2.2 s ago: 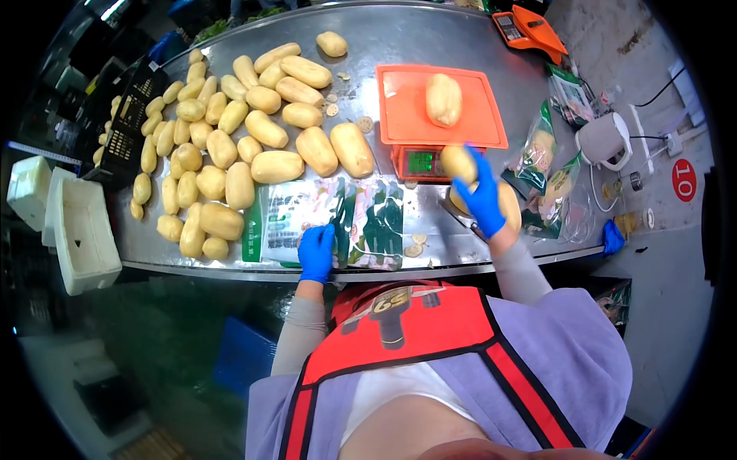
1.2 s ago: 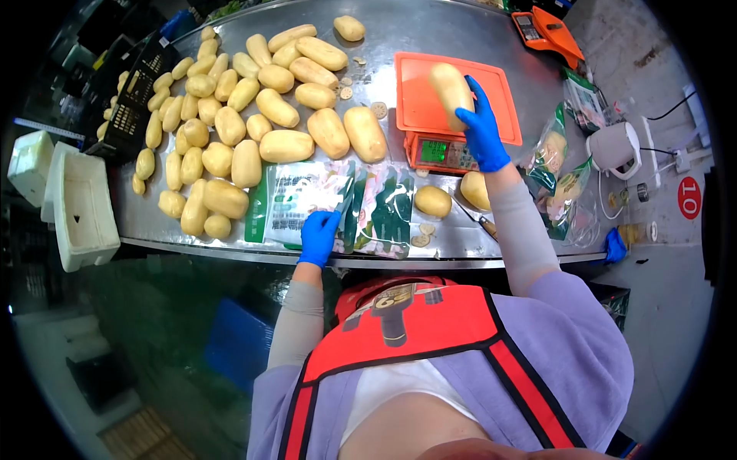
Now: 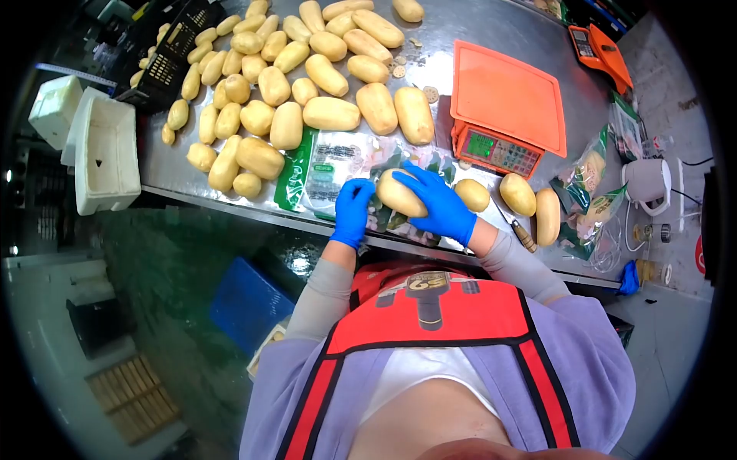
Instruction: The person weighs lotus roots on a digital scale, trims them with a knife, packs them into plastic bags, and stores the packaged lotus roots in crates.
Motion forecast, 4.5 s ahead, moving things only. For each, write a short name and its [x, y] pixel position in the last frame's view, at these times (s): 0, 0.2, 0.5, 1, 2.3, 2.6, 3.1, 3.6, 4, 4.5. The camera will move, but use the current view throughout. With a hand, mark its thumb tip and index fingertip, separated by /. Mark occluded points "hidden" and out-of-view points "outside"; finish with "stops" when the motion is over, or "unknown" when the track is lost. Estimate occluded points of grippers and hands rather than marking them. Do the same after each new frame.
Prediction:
plump pale lotus root: [403, 192] [407, 199] [418, 188] [414, 191] [371, 161] [358, 163] [336, 172] stops
green printed plastic bag: [340, 178] [340, 177] [345, 177] [356, 171] [389, 178] [372, 177] [366, 182] [360, 176] [365, 179] [365, 183]
left hand: [368, 185]/[367, 185] [377, 191]/[374, 189] [394, 195]/[390, 189] [403, 195]/[400, 190] [380, 198]/[384, 210] [365, 195]/[374, 205] [373, 206]/[379, 216] [364, 204]/[370, 207] [359, 202]/[367, 212] [271, 99]/[273, 101]
right hand: [413, 221]/[399, 176] [416, 212]/[424, 177] [423, 196]/[422, 179] [424, 175]/[407, 175] [390, 175]/[380, 164] [385, 170]/[368, 161] [379, 170]/[363, 165] [358, 169]/[343, 166] [439, 224]/[443, 216] [415, 164]/[416, 143]

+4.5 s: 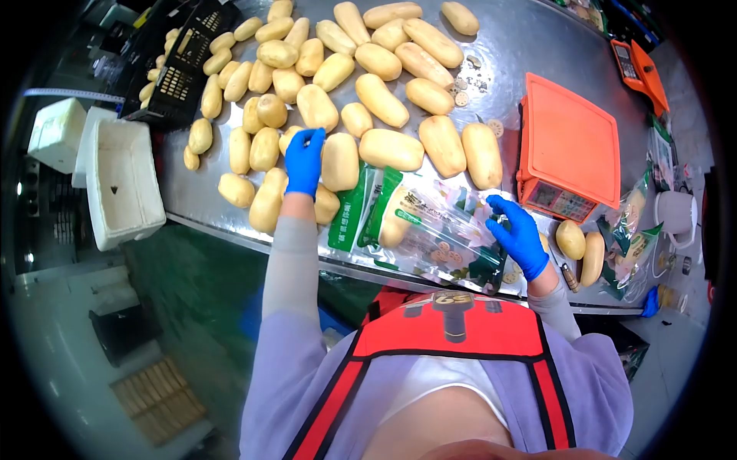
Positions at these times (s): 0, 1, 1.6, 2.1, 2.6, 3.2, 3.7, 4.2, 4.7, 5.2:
oval yellow lotus root: [570, 239] [570, 239] [572, 240] [574, 240] [574, 253] [560, 257] [548, 261] [548, 256] [549, 261] [538, 264]
left hand: [322, 134]/[322, 133] [344, 89]/[331, 63] [371, 106]/[353, 77] [533, 264]/[530, 253] [558, 280]/[549, 274] [545, 281]/[540, 244] [537, 270]/[537, 234] [540, 266]/[540, 228] [546, 271]/[546, 227] [546, 255]/[541, 225]
right hand: [490, 225]/[492, 201] [480, 229]/[487, 214] [561, 250]/[583, 227] [600, 246]/[572, 211] [598, 268]/[573, 228] [592, 270]/[572, 229] [577, 278]/[563, 235] [576, 273]/[559, 234] [573, 285]/[562, 238] [559, 288]/[546, 248]

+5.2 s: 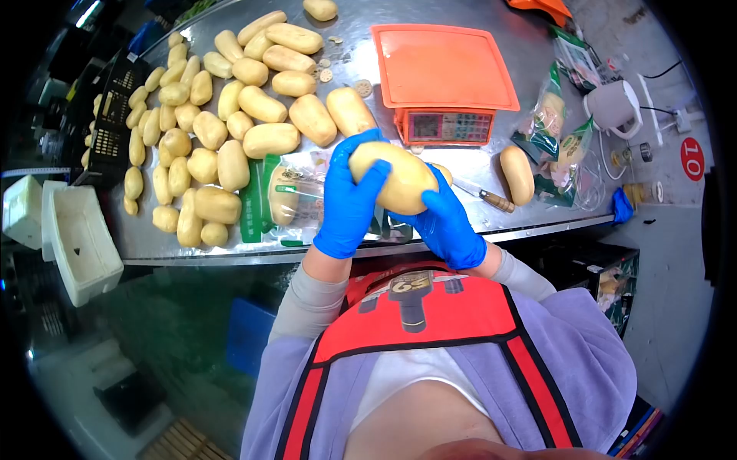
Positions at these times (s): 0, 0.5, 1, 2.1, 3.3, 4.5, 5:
plump pale lotus root: [284, 194] [284, 194] [284, 194] [284, 194] [268, 212] stops
green printed plastic bag: [316, 200] [316, 200] [316, 200] [311, 204] [299, 215] stops
oval yellow lotus root: [394, 177] [384, 190] [427, 205] [375, 226] [312, 214] [304, 226] [291, 216]
left hand: [382, 158]/[377, 137] [344, 147]/[371, 147] [332, 182]/[343, 179] [343, 231]/[351, 235] [338, 249]/[346, 254] [322, 248]/[332, 248] [317, 250]/[323, 247]
right hand: [428, 191]/[410, 162] [406, 211]/[392, 173] [449, 215]/[437, 190] [382, 221]/[377, 218] [334, 231]/[326, 227] [323, 231]/[313, 221] [329, 238]/[319, 231]

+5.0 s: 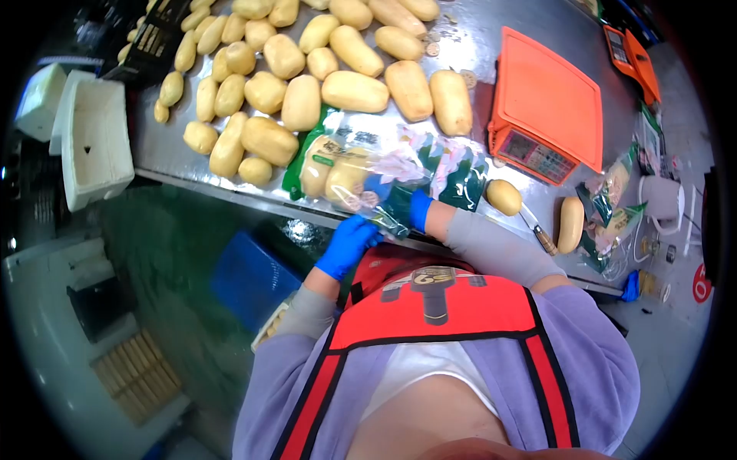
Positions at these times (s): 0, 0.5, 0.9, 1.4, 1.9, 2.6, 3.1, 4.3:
plump pale lotus root: [319, 167] [484, 242] [589, 301] hidden hidden hidden hidden hidden
green printed plastic bag: [357, 182] [527, 237] [585, 307] [591, 370] [588, 354] hidden hidden hidden
oval yellow lotus root: [347, 178] [503, 213] [578, 311] [589, 374] hidden hidden hidden hidden
long blemished lotus root: [206, 99] [206, 99] [206, 99] [206, 99] [206, 99] [206, 99] [206, 99] [194, 89]
left hand: [375, 228]/[381, 227] [474, 248]/[481, 240] [574, 299]/[574, 304] [547, 234]/[545, 237] [509, 231]/[509, 230] [417, 203]/[418, 194] [247, 150]/[251, 149] [182, 90]/[194, 87]
right hand: [380, 215]/[371, 203] [504, 252]/[552, 199] [588, 321]/[596, 315] [592, 394]/[585, 392] [586, 366]/[573, 389] [511, 200]/[514, 177] [406, 138]/[403, 118] [331, 73]/[304, 74]

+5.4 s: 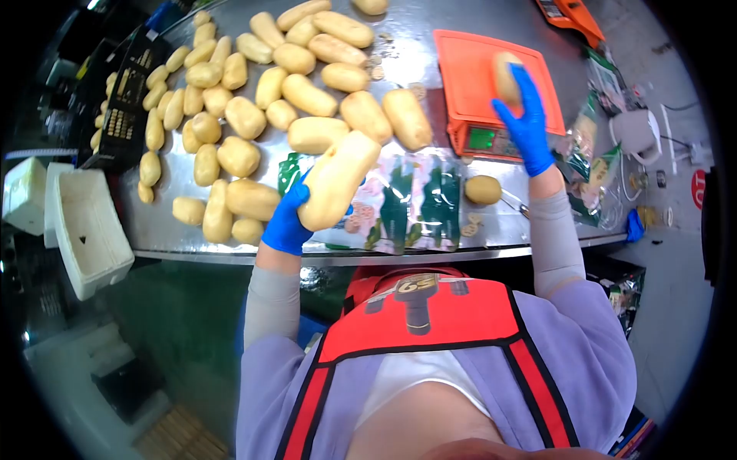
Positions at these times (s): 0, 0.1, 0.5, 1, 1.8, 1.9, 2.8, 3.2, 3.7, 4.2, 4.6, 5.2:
long blemished lotus root: [339, 179] [375, 191] [444, 209] [462, 206] [484, 185] [483, 186] [477, 195] [471, 200] [463, 191] [458, 199] [445, 193] [455, 203]
wooden-handled knife: [515, 205] [515, 205] [515, 205] [515, 205] [515, 205] [515, 205] [515, 205] [515, 205] [515, 205] [515, 205] [517, 207] [492, 200]
left hand: [296, 183]/[340, 161] [346, 202]/[373, 168] [419, 208]/[435, 181] [437, 206]/[441, 184] [491, 199]/[476, 148] [490, 194]/[474, 147] [475, 176]/[469, 156] [454, 178]/[468, 165] [462, 210]/[443, 164] [445, 199]/[454, 184] [426, 190]/[449, 180] [467, 224]/[455, 188]
right hand: [498, 99]/[514, 70] [475, 133]/[472, 97] [493, 193]/[458, 176] [502, 196]/[478, 176] [523, 164]/[493, 147] [524, 167]/[494, 147] [491, 182]/[485, 151] [498, 171]/[480, 153] [485, 173]/[473, 141] [521, 156]/[507, 153] [524, 218]/[527, 205] [505, 215]/[511, 193]

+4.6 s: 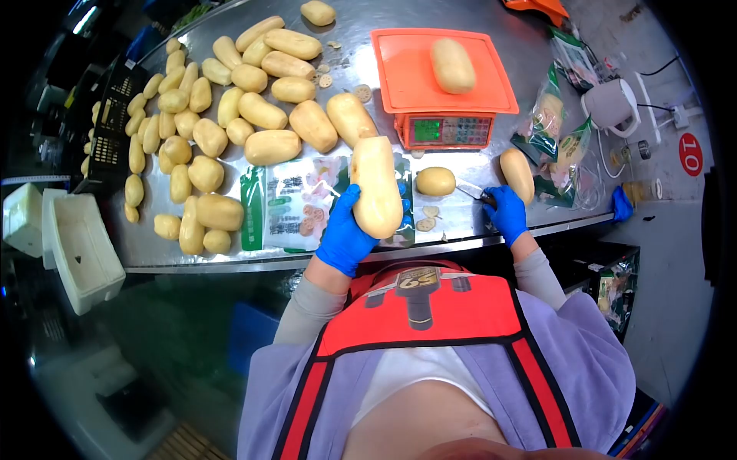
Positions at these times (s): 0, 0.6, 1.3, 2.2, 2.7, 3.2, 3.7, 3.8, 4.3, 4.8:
long blemished lotus root: [375, 186] [383, 194] [386, 223] [372, 201] [372, 221] [339, 202] [357, 197] [373, 207] [409, 227] [487, 171]
wooden-handled knife: [479, 195] [428, 188] [449, 128] [413, 194] [437, 176] [471, 168] [462, 178] [460, 173] [473, 180] [473, 180]
left hand: [352, 184]/[381, 173] [393, 213]/[385, 179] [398, 259]/[383, 195] [381, 236]/[369, 184] [382, 256]/[366, 197] [300, 186]/[351, 172] [337, 196]/[360, 181] [362, 208]/[379, 190] [399, 230]/[404, 214] [329, 200]/[314, 179]
right hand: [487, 206]/[489, 193] [442, 201]/[443, 176] [464, 148]/[469, 143] [436, 209]/[437, 191] [437, 183]/[445, 180] [481, 184]/[487, 179] [475, 189]/[478, 176] [467, 190]/[471, 170] [426, 249]/[412, 208] [484, 188]/[503, 161]

